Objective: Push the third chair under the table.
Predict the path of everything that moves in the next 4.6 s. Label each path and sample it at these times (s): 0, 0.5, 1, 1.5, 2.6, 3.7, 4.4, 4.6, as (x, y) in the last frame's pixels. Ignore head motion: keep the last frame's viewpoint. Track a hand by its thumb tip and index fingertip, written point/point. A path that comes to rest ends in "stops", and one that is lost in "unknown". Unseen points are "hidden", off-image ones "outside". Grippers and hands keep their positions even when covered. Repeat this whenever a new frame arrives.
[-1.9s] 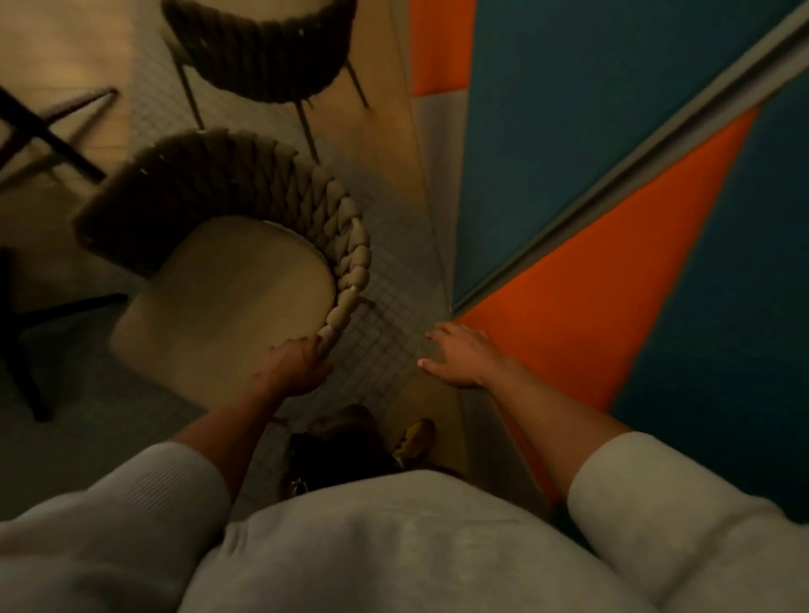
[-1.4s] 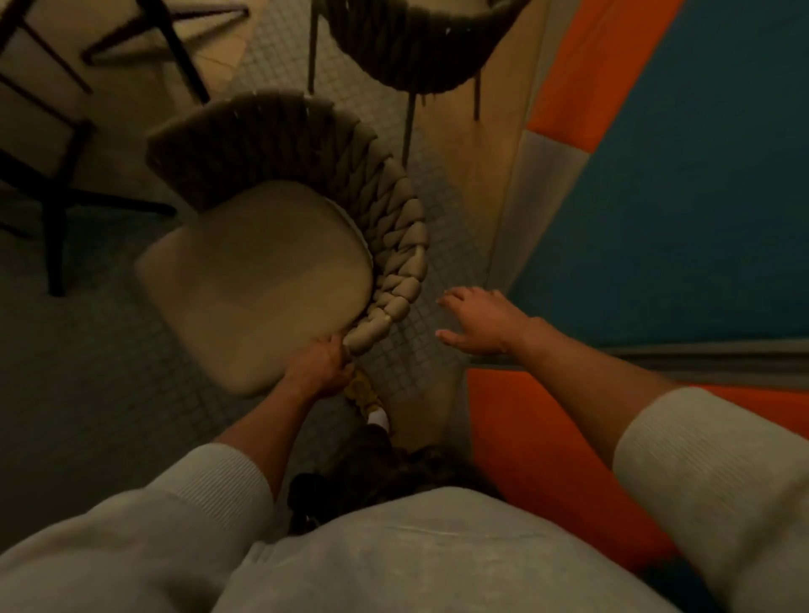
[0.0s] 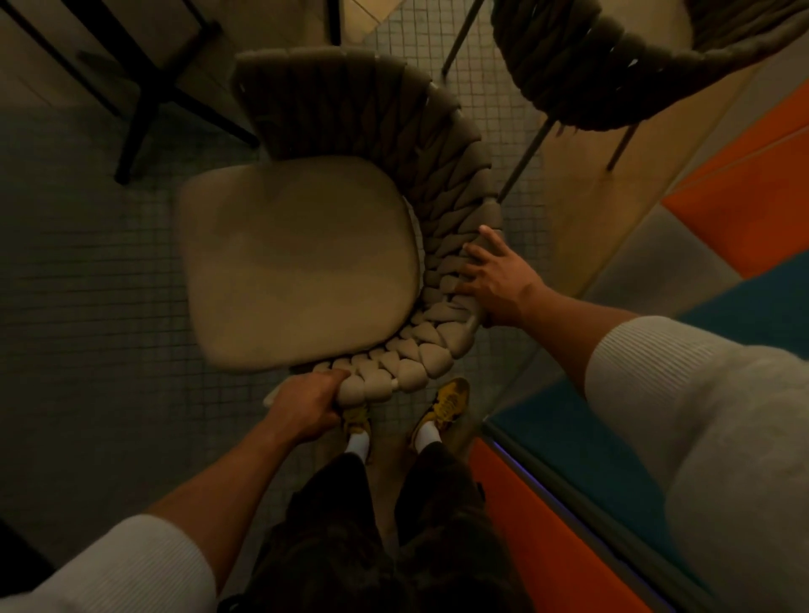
woven beige chair: (341, 234) (331, 224) (319, 207) (315, 204) (319, 201) (310, 212) (325, 213) (328, 215)
left hand: (339, 409)/(352, 372) (260, 388)/(290, 349) (191, 342)/(224, 320) (247, 370)/(254, 325) (386, 342)/(363, 323) (294, 367)/(291, 334) (294, 387)/(288, 351) (284, 357)/(285, 345)
right hand: (477, 322)/(450, 284) (428, 346)/(421, 305) (370, 359)/(376, 317) (386, 337)/(376, 318) (442, 212)/(460, 218) (404, 280)/(429, 283) (415, 312)/(425, 282) (434, 309)/(419, 281)

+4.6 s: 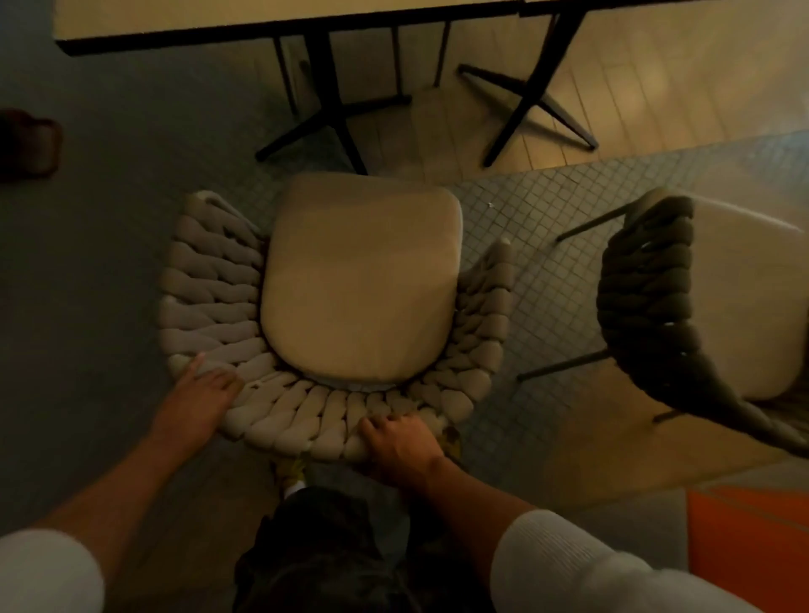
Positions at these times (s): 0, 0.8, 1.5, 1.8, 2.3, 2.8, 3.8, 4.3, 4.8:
woven beige chair: (344, 313) (360, 326) (355, 332) (359, 329) (360, 321) (353, 289) (354, 292) (352, 287) (341, 250)
left hand: (210, 406)/(224, 393) (307, 492)/(312, 449) (234, 410)/(205, 388) (248, 397)/(217, 419) (238, 385)/(220, 410) (232, 345)/(213, 368) (306, 384)/(299, 401) (328, 390)/(304, 394) (317, 345)/(299, 345)
right hand: (358, 464)/(368, 427) (438, 462)/(421, 423) (490, 332)/(499, 322) (505, 336)/(510, 353) (505, 328)/(513, 349) (491, 295)/(501, 318) (405, 367)/(424, 385) (390, 384)/(423, 376) (375, 339)/(406, 335)

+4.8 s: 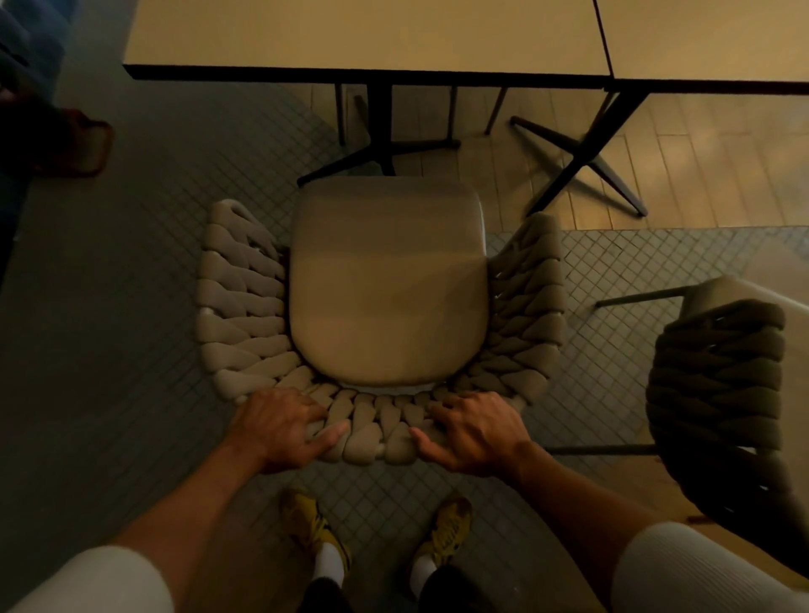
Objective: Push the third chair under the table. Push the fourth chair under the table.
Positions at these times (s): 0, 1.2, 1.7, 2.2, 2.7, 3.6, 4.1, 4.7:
woven beige chair: (383, 316) (381, 236) (378, 219) (375, 212) (368, 197) stops
left hand: (344, 425)/(322, 414) (347, 289)/(340, 288) (348, 255)/(337, 260) (348, 241)/(328, 250) (335, 284)/(323, 241) (576, 455)/(553, 423) (783, 567)/(729, 530) outside/(794, 476)
right hand: (412, 430)/(444, 423) (409, 294)/(442, 301) (410, 256)/(442, 268) (410, 238)/(437, 256) (440, 283)/(447, 250) (698, 560)/(705, 530) outside outside

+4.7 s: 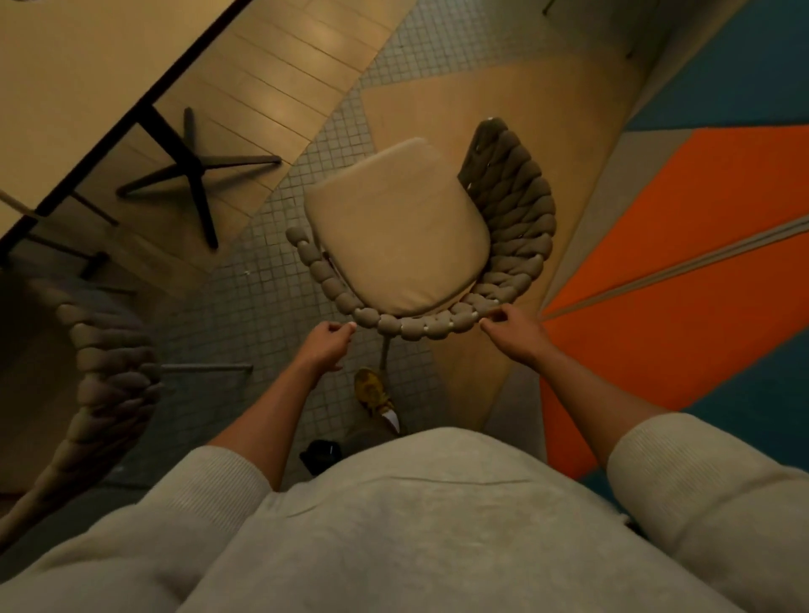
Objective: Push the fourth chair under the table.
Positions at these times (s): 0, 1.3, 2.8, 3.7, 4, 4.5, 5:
woven beige chair: (423, 234) (401, 267) (355, 274) (343, 272) (343, 272) (345, 274) (332, 266)
left hand: (354, 320)/(349, 331) (367, 309)/(324, 318) (331, 328)/(305, 340) (429, 304)/(399, 312) (418, 325)/(405, 308) (409, 332)/(399, 314) (391, 324)/(378, 304)
right hand: (480, 320)/(485, 314) (531, 218)/(551, 215) (447, 203)/(467, 184) (461, 234)/(458, 214) (488, 243)/(458, 221) (465, 231)/(443, 232) (448, 220)/(429, 228)

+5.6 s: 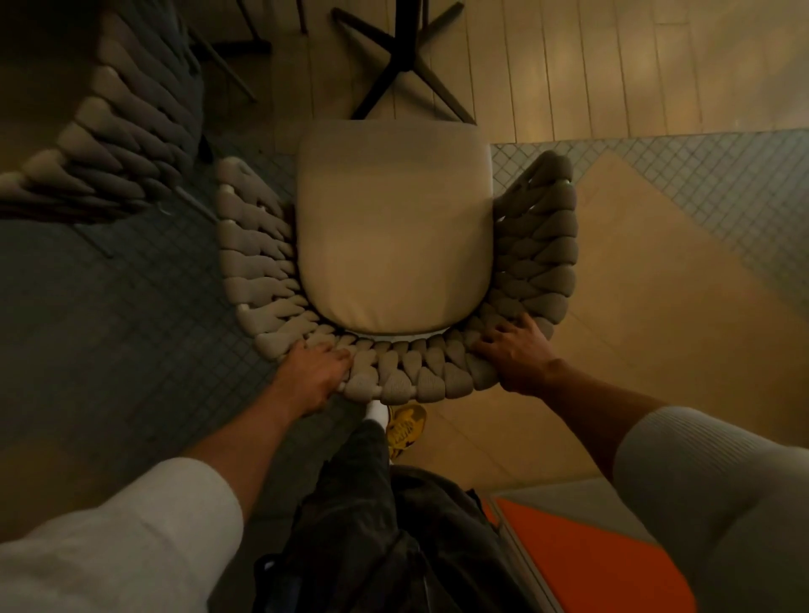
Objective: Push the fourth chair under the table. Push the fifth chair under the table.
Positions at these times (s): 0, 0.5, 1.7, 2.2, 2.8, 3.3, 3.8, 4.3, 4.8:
woven beige chair: (396, 259) (386, 230) (352, 205) (339, 140) (358, 125) (357, 122) (361, 104) stops
left hand: (326, 387)/(348, 357) (322, 361)/(343, 332) (238, 304)/(270, 274) (267, 235)/(277, 221) (290, 193)/(303, 177) (294, 193)/(300, 177) (262, 202)/(253, 168) (25, 258)/outside outside
right hand: (498, 375)/(474, 345) (494, 336)/(468, 309) (423, 307)/(411, 293) (433, 202)/(415, 194) (450, 167)/(435, 158) (452, 172)/(438, 151) (419, 152)/(425, 140) (219, 118)/(231, 104) outside/(74, 113)

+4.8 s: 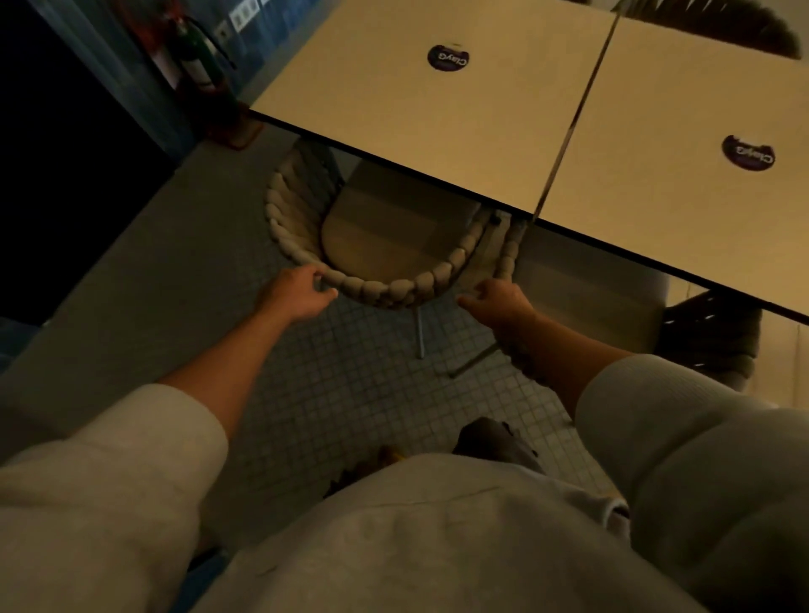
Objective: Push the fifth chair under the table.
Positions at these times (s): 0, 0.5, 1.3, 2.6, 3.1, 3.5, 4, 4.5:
woven beige chair: (379, 227) (380, 232) (390, 251) (370, 269) (370, 275) stops
left hand: (339, 293)/(322, 276) (305, 222)/(286, 222) (276, 217)/(255, 217) (263, 253)/(253, 242) (266, 242)/(268, 245) (259, 246)/(255, 246) (261, 250)/(260, 249) (259, 254)/(252, 254)
right hand: (455, 296)/(474, 296) (433, 239)/(455, 268) (398, 256)/(422, 283) (376, 299)/(405, 322) (414, 284)/(435, 303) (407, 288)/(428, 305) stops

